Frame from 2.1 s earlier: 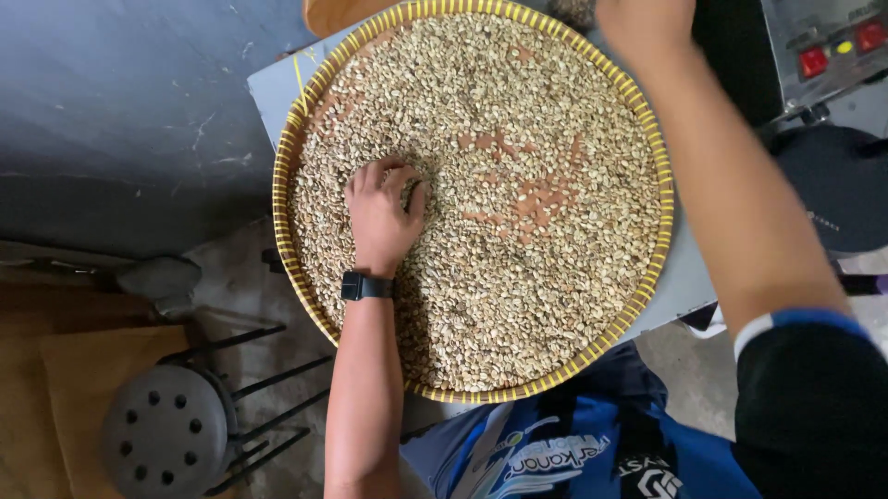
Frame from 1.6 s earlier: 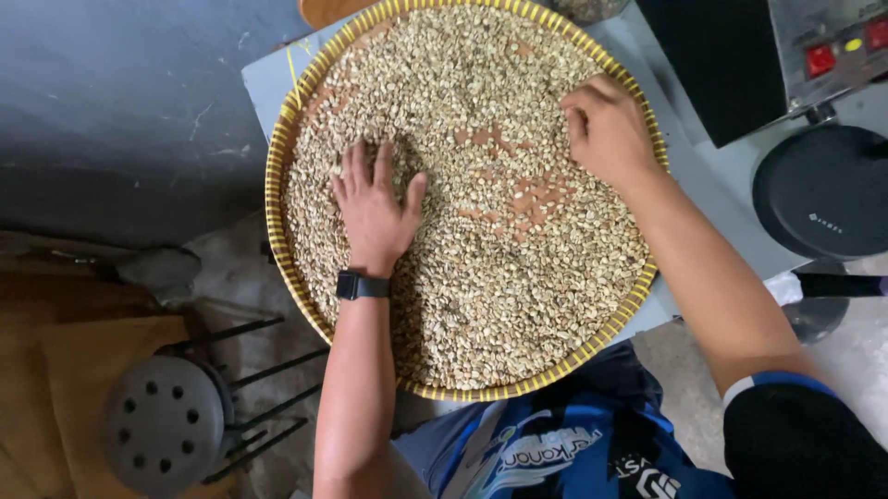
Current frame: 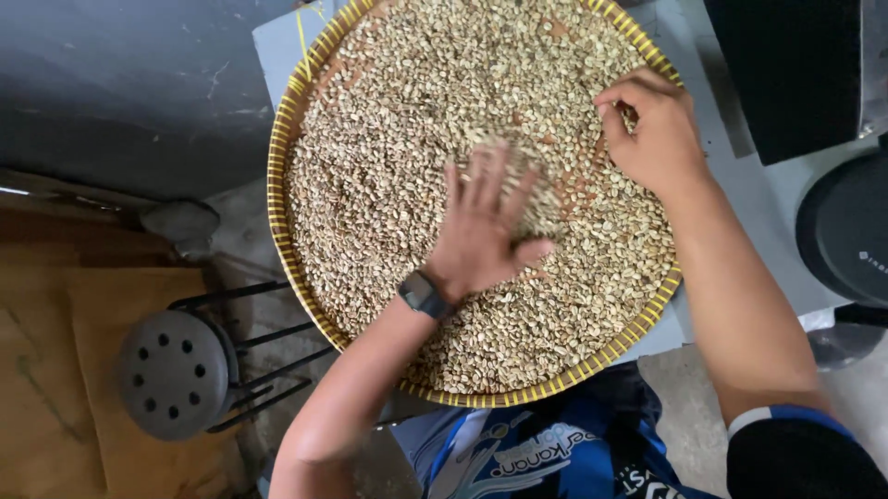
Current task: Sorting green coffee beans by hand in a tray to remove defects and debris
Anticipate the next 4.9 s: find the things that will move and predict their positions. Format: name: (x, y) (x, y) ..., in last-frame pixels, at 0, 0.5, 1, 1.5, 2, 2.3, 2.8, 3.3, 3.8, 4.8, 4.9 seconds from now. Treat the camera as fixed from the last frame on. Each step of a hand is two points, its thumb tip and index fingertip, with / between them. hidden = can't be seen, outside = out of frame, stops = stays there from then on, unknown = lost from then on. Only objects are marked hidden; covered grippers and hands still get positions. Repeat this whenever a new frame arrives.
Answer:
small handful of defective beans: hidden hidden hidden hidden hidden hidden hidden (521, 190) (526, 208) (568, 195) (568, 196)
left hand: (558, 240)/(539, 162) (621, 218)/(604, 148) (491, 186)/(495, 163) (431, 164)/(428, 157) (369, 139)/(371, 139) (346, 136)/(339, 123) (430, 155)/(421, 136) (510, 203)/(512, 178) (515, 218)/(516, 197) (417, 194)/(417, 199) (421, 199)/(420, 200)
right hand: (607, 105)/(596, 105) (609, 104)/(595, 105) (602, 106)/(595, 103) (601, 105)/(592, 102) (601, 105)/(592, 104) (606, 104)/(594, 106) (591, 114)/(577, 115) (538, 197)/(523, 201) (541, 209)/(533, 207) (537, 186)/(529, 191) (537, 187)/(529, 192)

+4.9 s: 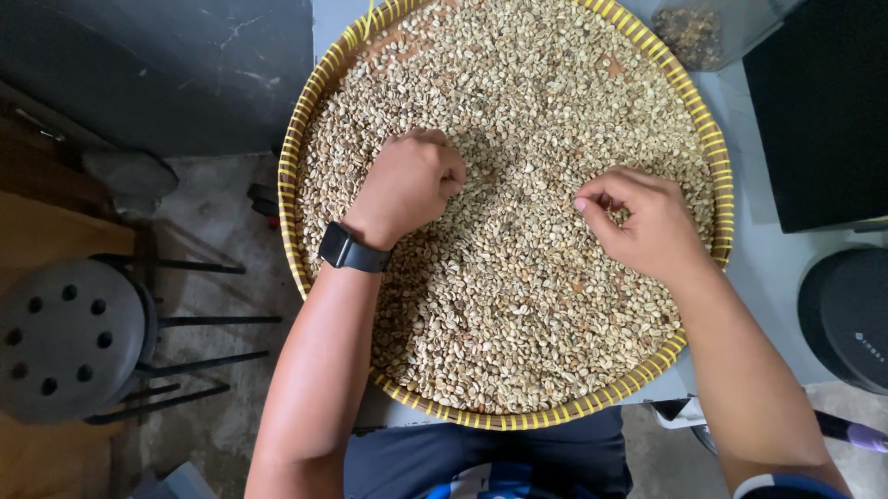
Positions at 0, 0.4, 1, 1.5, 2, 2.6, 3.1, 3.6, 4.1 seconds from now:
left hand: (456, 186)/(455, 188) (458, 197)/(454, 197) (482, 188)/(482, 190) (488, 199)/(486, 197) (491, 201)/(486, 198) (523, 196)/(522, 195) (556, 205)/(559, 203) (561, 211)/(570, 207) (570, 218)/(575, 214)
right hand: (586, 200)/(578, 203) (587, 200)/(579, 203) (588, 205)/(580, 205) (587, 205)/(579, 205) (586, 203)/(577, 205) (582, 207)/(571, 210) (579, 207)/(570, 208) (579, 207)/(567, 207) (577, 226)/(569, 228)

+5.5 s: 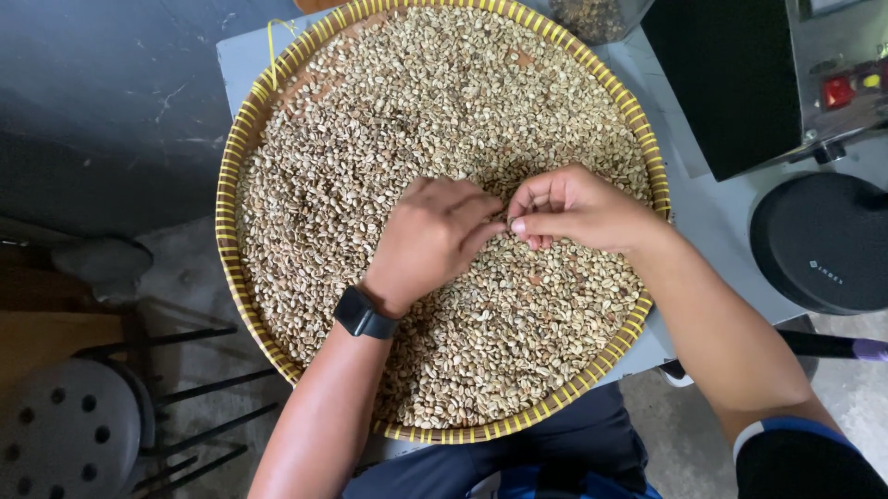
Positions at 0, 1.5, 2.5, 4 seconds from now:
small handful of defective beans: (544, 209) (560, 176) stops
left hand: (501, 224)/(499, 204) (458, 209)/(458, 202) (461, 199)/(460, 199) (439, 185)/(437, 183)
right hand: (519, 227)/(511, 234) (535, 174)/(530, 168) stops

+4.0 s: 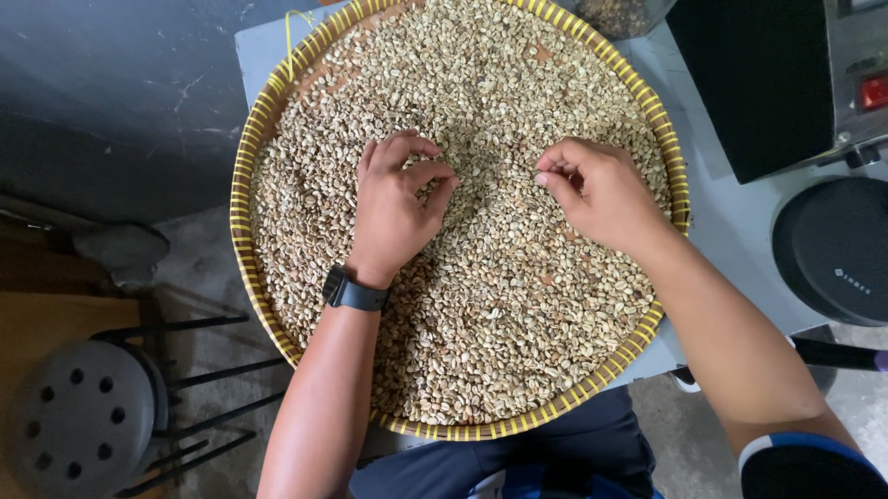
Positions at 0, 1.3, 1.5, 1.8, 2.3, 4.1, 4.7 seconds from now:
left hand: (450, 181)/(448, 179) (461, 184)/(459, 177) (459, 184)/(458, 177) (458, 180)/(458, 178) (465, 177)/(468, 180) (445, 166)/(437, 167) (418, 162)/(410, 153)
right hand: (547, 176)/(542, 172) outside outside (539, 77)/(517, 85) (481, 174)/(469, 177) unknown

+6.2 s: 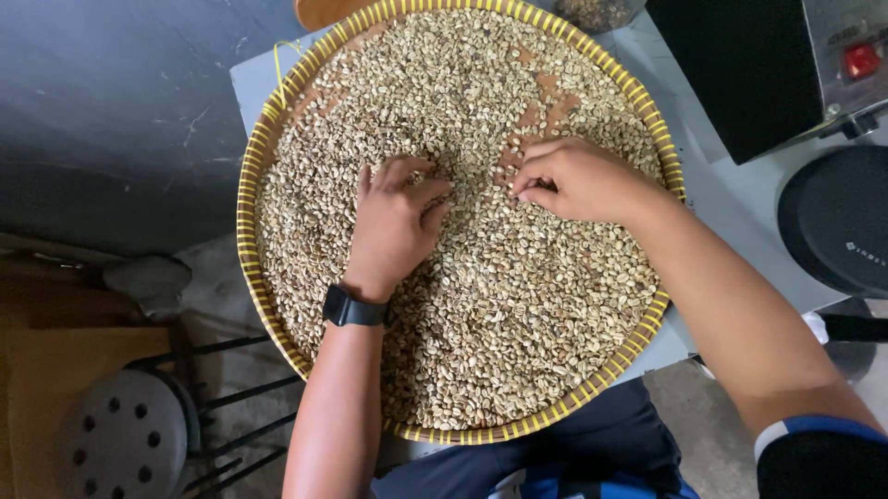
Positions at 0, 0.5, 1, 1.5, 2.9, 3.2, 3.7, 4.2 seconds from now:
left hand: (447, 205)/(448, 196) (435, 197)/(430, 170) (432, 194)/(418, 158) (475, 199)/(421, 141) (366, 169)/(377, 145) (365, 175)/(371, 159) (374, 157)/(379, 155) (370, 159)/(374, 154)
right hand: (524, 190)/(517, 193) (512, 199)/(513, 205) (518, 190)/(516, 195) (533, 149)/(530, 142) (552, 116)/(551, 113) (551, 119)/(549, 114) (548, 125)/(548, 120) (546, 129)/(547, 119)

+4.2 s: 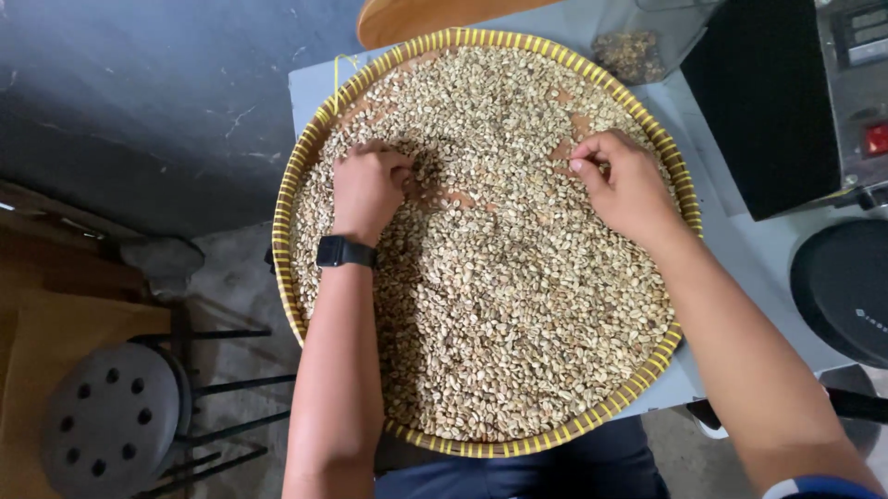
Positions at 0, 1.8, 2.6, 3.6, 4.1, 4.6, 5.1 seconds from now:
single defective coffee bean: hidden hidden (460, 164) (488, 172) hidden hidden hidden
left hand: (404, 172)/(408, 168) (419, 167)/(417, 169) (467, 162)/(475, 163) (483, 173)/(490, 164) (378, 152)/(382, 152) (365, 155)/(363, 149) (366, 150)/(364, 147)

